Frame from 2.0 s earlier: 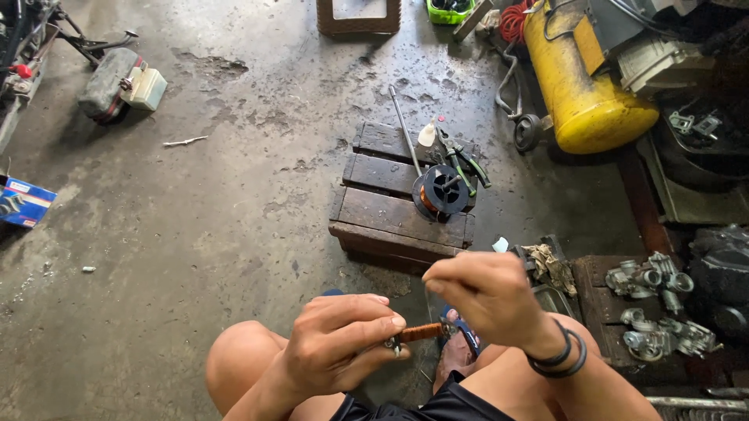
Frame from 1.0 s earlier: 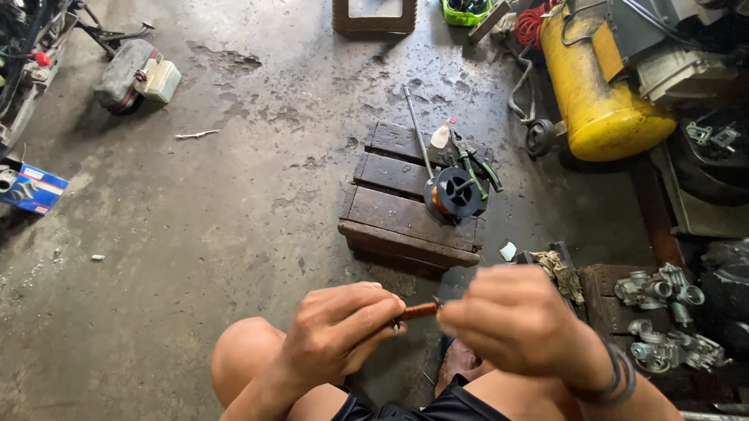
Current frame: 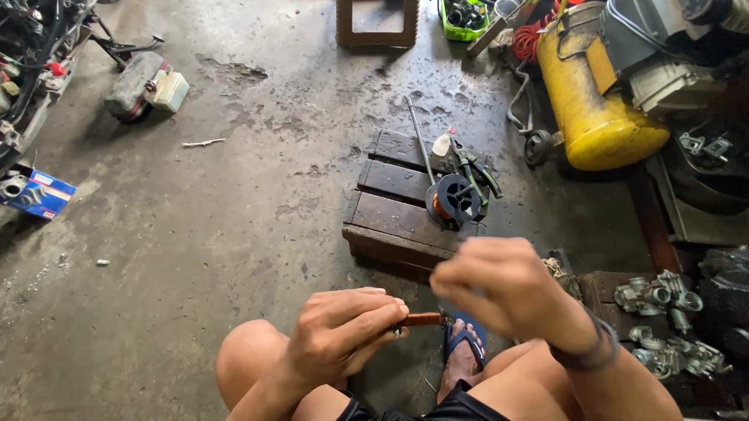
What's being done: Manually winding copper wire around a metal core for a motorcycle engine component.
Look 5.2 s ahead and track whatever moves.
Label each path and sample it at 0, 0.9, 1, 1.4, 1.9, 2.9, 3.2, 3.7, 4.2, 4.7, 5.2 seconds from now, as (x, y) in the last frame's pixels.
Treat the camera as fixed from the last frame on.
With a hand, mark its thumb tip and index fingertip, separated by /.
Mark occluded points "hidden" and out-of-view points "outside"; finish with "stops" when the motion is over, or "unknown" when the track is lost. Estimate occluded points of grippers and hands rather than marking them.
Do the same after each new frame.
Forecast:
copper-wound metal coil core: (421, 319) (409, 299) (418, 313) (411, 299) (420, 308) (433, 263) (429, 262) (434, 277) (446, 316) (444, 315) (429, 287)
thin copper wire strand: hidden hidden hidden hidden (439, 250) (433, 291) (431, 287) (427, 254) (441, 261) stops
left hand: (400, 330)/(400, 313) (389, 313)/(391, 297) (401, 326)/(399, 308) (390, 311)/(393, 295) (402, 322)/(397, 301) (431, 291)/(419, 252) (420, 271)/(416, 251) (425, 288)/(417, 265) (428, 326)/(430, 317) (420, 329)/(426, 322) (422, 306)/(411, 290)
right hand: (436, 288)/(441, 285) (435, 332)/(440, 325) (436, 285)/(441, 281) (438, 337)/(442, 337) (440, 287)/(434, 293) (451, 266)/(442, 253) (446, 269)/(439, 252) (463, 277)/(439, 262) (461, 298)/(455, 299) (458, 296)/(452, 297) (444, 291)/(439, 297)

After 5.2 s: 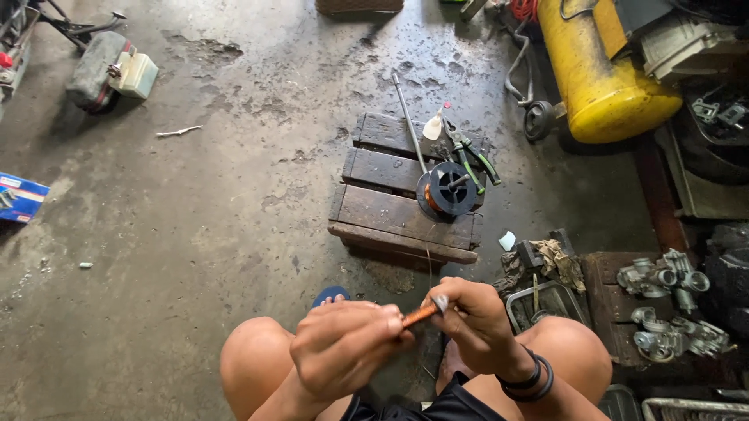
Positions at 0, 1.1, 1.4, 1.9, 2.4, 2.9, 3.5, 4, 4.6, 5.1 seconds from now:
copper-wound metal coil core: (418, 316) (402, 311) (399, 304) (410, 325) (391, 285) (408, 302) (394, 296) (394, 276) (408, 296) (409, 309)
thin copper wire strand: (429, 269) (427, 300) (426, 310) (442, 242) (418, 290) (430, 266) (442, 239) (417, 285) (430, 263) (440, 245)
left hand: (410, 337)/(396, 322) (393, 336)/(377, 313) (395, 327)/(378, 305) (401, 348)/(386, 321) (389, 311)/(371, 288) (407, 327)/(393, 303) (391, 321)/(372, 297) (392, 299)/(373, 280) (407, 322)/(392, 300) (401, 332)/(386, 305)
right hand: (437, 310)/(431, 314) (417, 313)/(440, 324) (432, 318)/(436, 319) (427, 291)/(425, 293) (429, 300)/(429, 306) (432, 283)/(435, 280) (418, 299)/(426, 302) (425, 301)/(427, 304) (431, 280)/(434, 279) (429, 283)/(426, 285)

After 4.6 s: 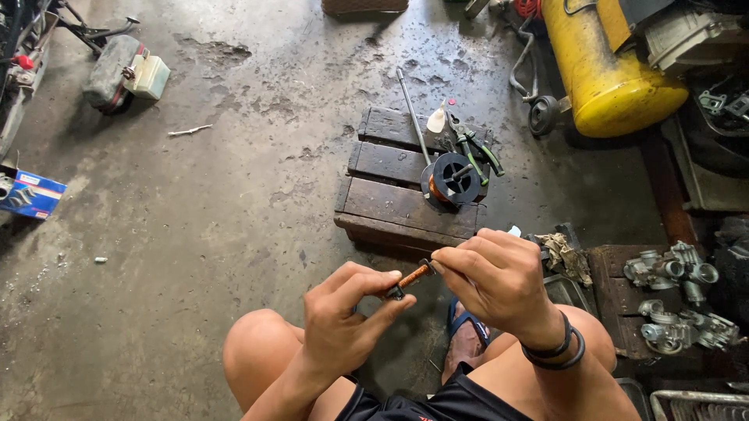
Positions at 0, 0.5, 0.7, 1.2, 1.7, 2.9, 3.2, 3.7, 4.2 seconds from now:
copper-wound metal coil core: (412, 276) (413, 288) (400, 265) (402, 254) (414, 274) (431, 238) (438, 243) (442, 243) (456, 257)
thin copper wire strand: (434, 245) (443, 228) (447, 221) (427, 262) hidden (446, 214) stops
left hand: (411, 301)/(397, 279) (405, 310)/(391, 284) (395, 285)/(380, 267) (398, 277)/(382, 259) (414, 296)/(400, 275) (428, 259)/(410, 239) (437, 264)/(420, 244) (442, 268)/(424, 244) (440, 264)/(437, 242)
right hand: (435, 260)/(438, 258) (433, 265)/(429, 267) (424, 273)/(428, 273) (434, 272)/(435, 273) (438, 260)/(441, 259) (455, 241)/(448, 233) (460, 243)/(443, 227) (463, 239)/(444, 228) (471, 240)/(449, 232)

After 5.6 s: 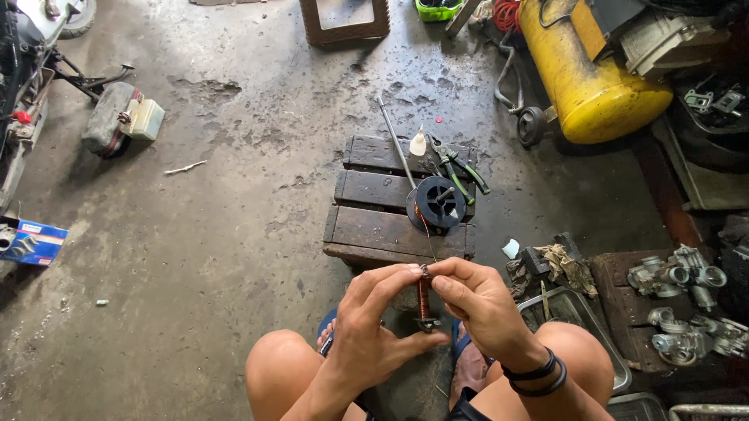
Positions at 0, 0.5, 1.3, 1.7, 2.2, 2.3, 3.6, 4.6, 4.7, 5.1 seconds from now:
copper-wound metal coil core: (424, 298) (413, 295) (400, 291) (392, 290) (392, 295) (395, 296) (399, 291) (392, 235) (392, 247) (398, 257)
thin copper wire strand: (429, 243) (437, 257) (420, 272) (413, 271) (419, 269) (419, 270) (419, 268) (412, 204) (415, 213) (414, 218)
left hand: (450, 337)/(417, 273) (431, 337)/(407, 270) (417, 336)/(394, 265) (414, 333)/(385, 264) (412, 345)/(387, 272) (414, 348)/(388, 272) (416, 342)/(395, 267) (404, 285)/(390, 213) (403, 296)/(390, 221) (402, 317)/(397, 231)
right hand: (437, 279)/(422, 276) (435, 288)/(420, 280) (437, 280)/(433, 282) (427, 280)/(428, 281) (426, 280)/(426, 279) (427, 283)/(426, 275) (431, 268)/(428, 250) (437, 200)/(426, 182) (430, 211)/(418, 192) (424, 235)/(406, 222)

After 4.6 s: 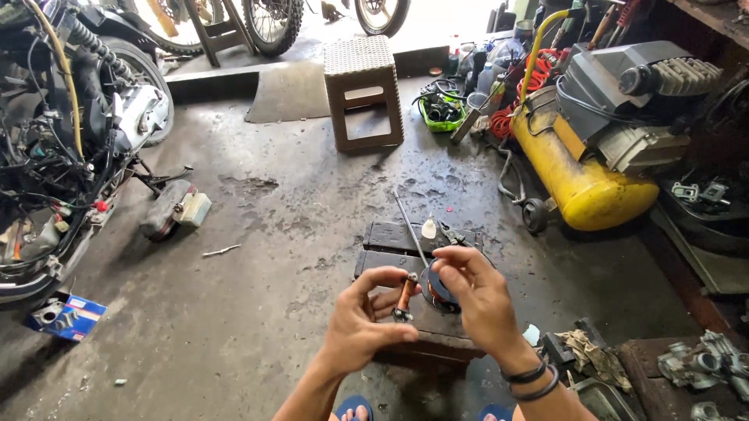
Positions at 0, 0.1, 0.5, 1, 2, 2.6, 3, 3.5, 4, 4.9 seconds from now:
copper-wound metal coil core: (406, 296) (406, 306) (412, 315) (404, 314) (432, 322) (412, 314) (411, 315) (412, 317) (413, 319) (417, 321)
thin copper wire strand: (424, 272) (426, 279) (425, 283) (424, 289) (437, 293) stops
left hand: (417, 339)/(404, 278) (416, 350)/(405, 285) (415, 362)/(410, 291) (405, 360)/(404, 290) (454, 362)/(426, 300) (424, 362)/(411, 291) (420, 362)/(410, 293) (421, 364)/(412, 294) stops
right hand: (444, 268)/(435, 254) (438, 277)/(428, 262) (433, 296)/(418, 287) (437, 288)/(428, 277) (455, 289)/(450, 285) stops

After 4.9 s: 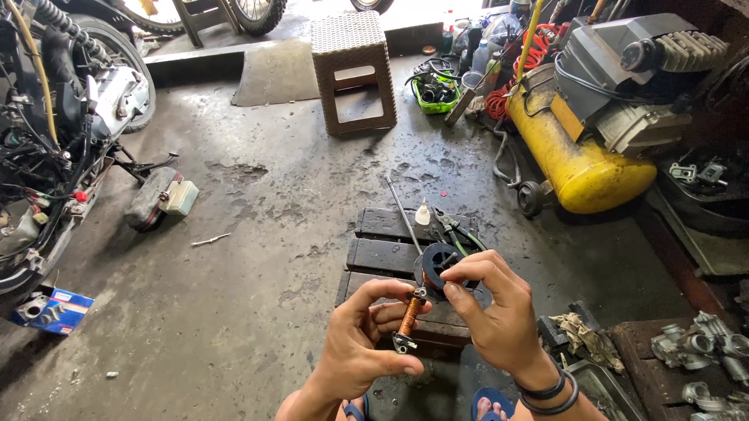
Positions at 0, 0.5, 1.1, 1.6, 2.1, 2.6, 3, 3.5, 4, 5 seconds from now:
copper-wound metal coil core: (411, 318) (413, 320) (413, 321) (414, 323) (419, 327) (429, 332) (418, 328) (410, 331) (414, 335) (419, 341)
thin copper wire strand: (429, 283) (431, 285) (430, 285) (432, 286) (433, 288) (436, 293) hidden hidden hidden (402, 321)
left hand: (418, 369)/(409, 292) (420, 372)/(410, 296) (422, 377)/(412, 297) (421, 378)/(412, 298) (432, 381)/(418, 301) (449, 375)/(422, 307) (440, 360)/(401, 311) (417, 346)/(395, 317) (432, 364)/(400, 314) (393, 331)/(392, 323)
right hand: (451, 283)/(447, 279) (450, 283)/(448, 280) (450, 284)/(448, 280) (444, 287)/(440, 283) (444, 288)/(440, 282) (457, 282)/(453, 277) (442, 329)/(438, 287) (416, 354)/(410, 303) (418, 367)/(414, 308) (425, 375)/(419, 310)

